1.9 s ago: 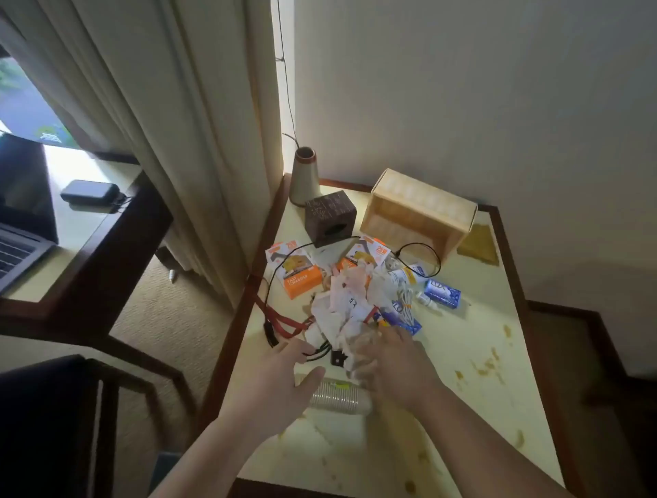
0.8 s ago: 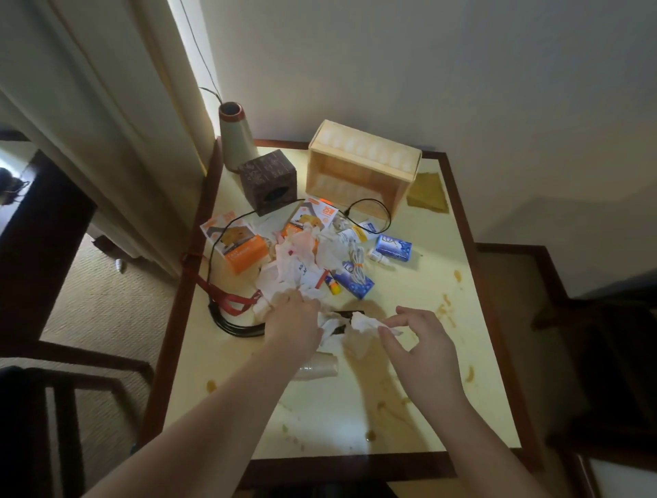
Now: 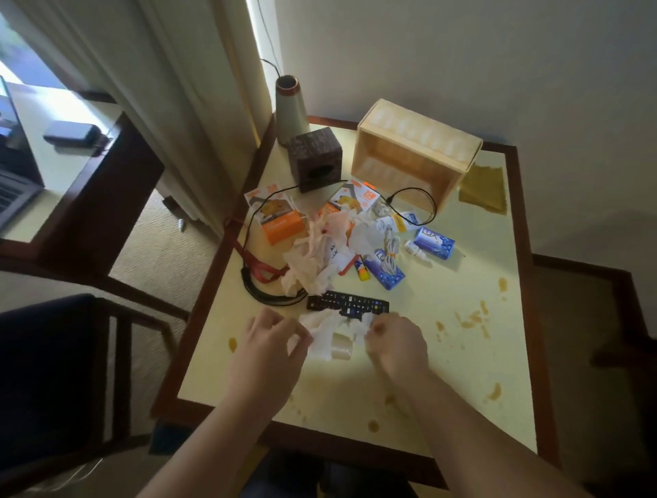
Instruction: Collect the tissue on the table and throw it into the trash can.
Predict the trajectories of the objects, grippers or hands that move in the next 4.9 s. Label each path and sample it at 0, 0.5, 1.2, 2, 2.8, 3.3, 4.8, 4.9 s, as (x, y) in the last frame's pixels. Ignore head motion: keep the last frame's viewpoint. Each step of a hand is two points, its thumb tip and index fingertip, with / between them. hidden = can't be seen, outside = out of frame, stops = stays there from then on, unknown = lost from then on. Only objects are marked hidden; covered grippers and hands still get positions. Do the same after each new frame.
crumpled white tissue: (321, 331) (311, 320) (85, 461) (87, 476) hidden hidden hidden hidden
crumpled white tissue: (360, 327) (364, 314) (135, 404) (153, 434) hidden hidden hidden hidden
left hand: (309, 336)/(304, 333) (304, 346)/(303, 342) (93, 485)/(77, 485) (117, 471)/(113, 472) (98, 452)/(95, 448) (181, 340)/(181, 336) (270, 284)/(270, 279) (280, 282)/(277, 276)
right hand: (370, 329)/(369, 328) (375, 329)/(374, 320) (149, 423)/(141, 417) (162, 426)/(162, 426) (99, 470)/(74, 455) (234, 331)/(236, 295) (323, 285)/(326, 279) (335, 286)/(338, 282)

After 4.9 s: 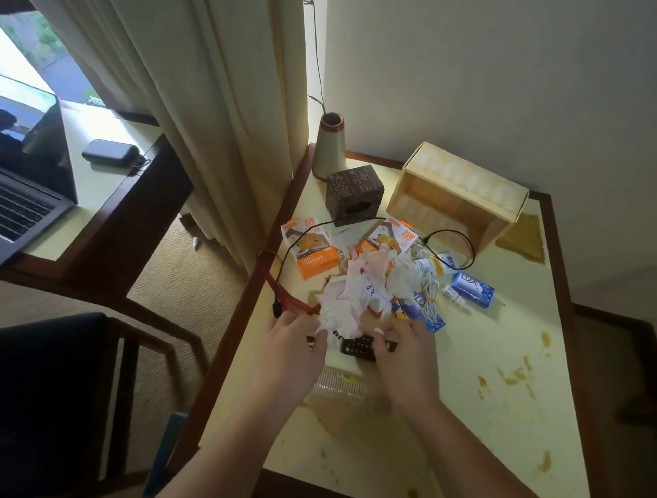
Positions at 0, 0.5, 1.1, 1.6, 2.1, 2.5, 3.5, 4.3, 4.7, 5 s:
crumpled white tissue: (324, 322) (346, 327) (323, 346) (277, 361) (149, 453) outside hidden hidden hidden hidden
crumpled white tissue: (376, 328) (398, 349) (356, 323) (346, 305) (205, 423) outside hidden hidden hidden hidden
left hand: (323, 327)/(319, 318) (342, 329)/(338, 322) (313, 355)/(314, 351) (269, 376)/(269, 371) (154, 470)/(139, 469) outside outside/(130, 495) (325, 333)/(324, 320) (357, 299)/(347, 276) (353, 305)/(345, 289)
right hand: (379, 333)/(381, 329) (391, 367)/(393, 363) (353, 338)/(353, 333) (341, 324)/(337, 321) (203, 456)/(196, 415) outside outside/(115, 497) (371, 349)/(376, 317) (404, 311)/(406, 293) (405, 306)/(408, 288)

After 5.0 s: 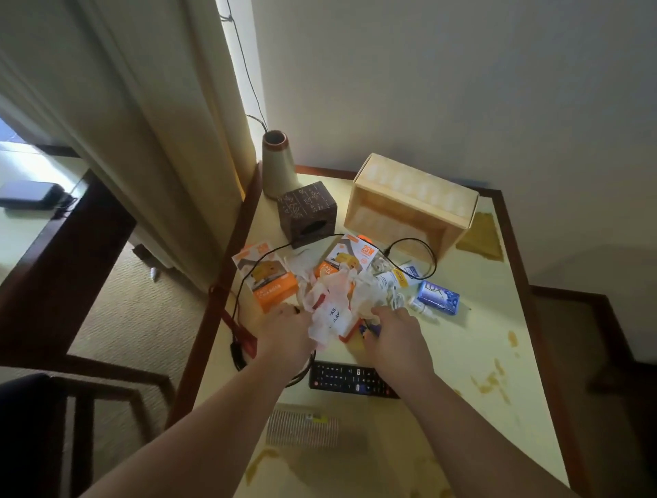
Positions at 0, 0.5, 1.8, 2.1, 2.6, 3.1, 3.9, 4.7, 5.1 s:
crumpled pink-stained tissue: (319, 324) (313, 333) (313, 316) (298, 349) (271, 373) (248, 370) outside outside outside
crumpled white tissue: (370, 294) (364, 298) (340, 324) (329, 319) (335, 302) (303, 331) outside outside outside
left hand: (317, 334)/(308, 317) (295, 339)/(295, 330) (302, 321)/(301, 316) (291, 360)/(290, 346) (262, 398)/(263, 382) (242, 403)/(235, 388) outside outside outside
right hand: (370, 330)/(372, 310) (368, 317)/(366, 302) (350, 334)/(349, 328) (338, 320)/(337, 315) (331, 322)/(328, 316) (316, 337)/(310, 329) outside outside outside

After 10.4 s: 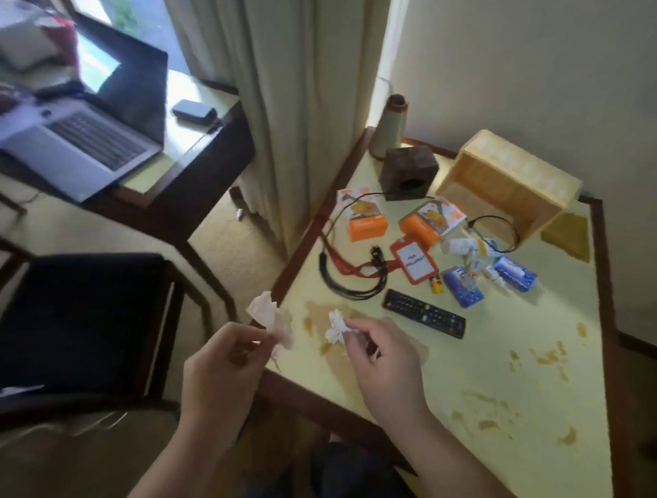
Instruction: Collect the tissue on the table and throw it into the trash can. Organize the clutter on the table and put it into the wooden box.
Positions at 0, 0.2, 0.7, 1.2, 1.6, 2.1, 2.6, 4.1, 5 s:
pinkish-white tissue scrap: (270, 316) (189, 372) (105, 437) (193, 391) hidden hidden hidden hidden hidden
small white tissue scraps: (338, 327) (261, 370) (169, 425) (215, 386) hidden hidden hidden hidden hidden
stack of clear plastic cups: (380, 334) (380, 334) (380, 334) hidden hidden hidden (378, 330) (467, 204) (482, 202)
coiled black cable: (352, 280) (352, 280) (352, 280) (352, 280) (352, 280) (352, 280) (352, 280) (360, 275) (379, 244)
orange and white charger box: (361, 214) (361, 214) (361, 214) (361, 214) (361, 214) (361, 214) (361, 214) (361, 214) (374, 190)
left hand: (278, 351)/(271, 343) (196, 402)/(188, 398) (118, 446)/(105, 444) (199, 398)/(199, 394) (178, 408)/(179, 400) (250, 359)/(253, 349) (363, 298)/(361, 289) (363, 286)/(369, 273) (392, 261)/(386, 249)
right hand: (350, 334)/(344, 323) (272, 380)/(266, 364) (179, 429)/(175, 418) (216, 391)/(215, 388) (201, 414)/(193, 400) (308, 354)/(309, 317) (393, 351)/(394, 304) (476, 225)/(488, 206) (459, 296)/(473, 275)

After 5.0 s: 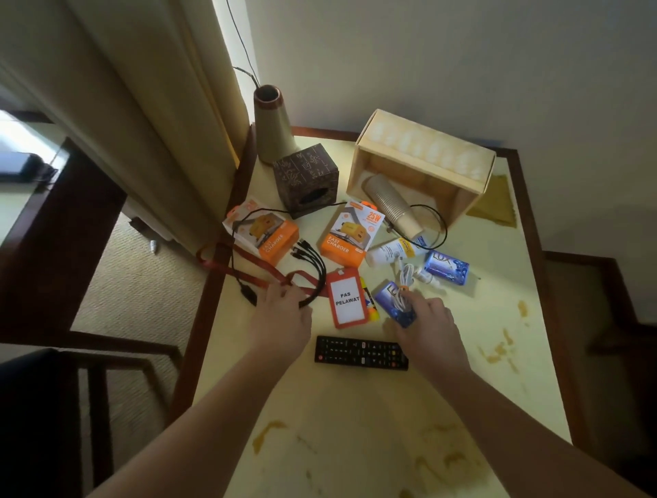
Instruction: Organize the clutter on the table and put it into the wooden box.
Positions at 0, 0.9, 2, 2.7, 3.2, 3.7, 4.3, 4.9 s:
black remote control: (361, 353) (361, 353) (357, 353) (354, 354) (340, 210) (344, 231) stops
blue Lux soap box: (396, 304) (407, 260) (357, 219) stops
red ID badge with lanyard: (347, 299) (343, 289) (282, 235) (295, 251) stops
left hand: (309, 307)/(300, 293) (363, 308)/(316, 271) (291, 256)/(267, 221) (294, 340)/(286, 315) (308, 352)/(290, 316) (309, 352)/(290, 315) (317, 351)/(290, 314) (379, 330)/(349, 308)
right hand: (394, 322)/(404, 292) (410, 274)/(419, 248) (354, 386)/(347, 339) (352, 367)/(347, 340) (330, 224)/(339, 197) (348, 246)/(349, 206) (356, 263)/(365, 221) (500, 235)/(504, 243)

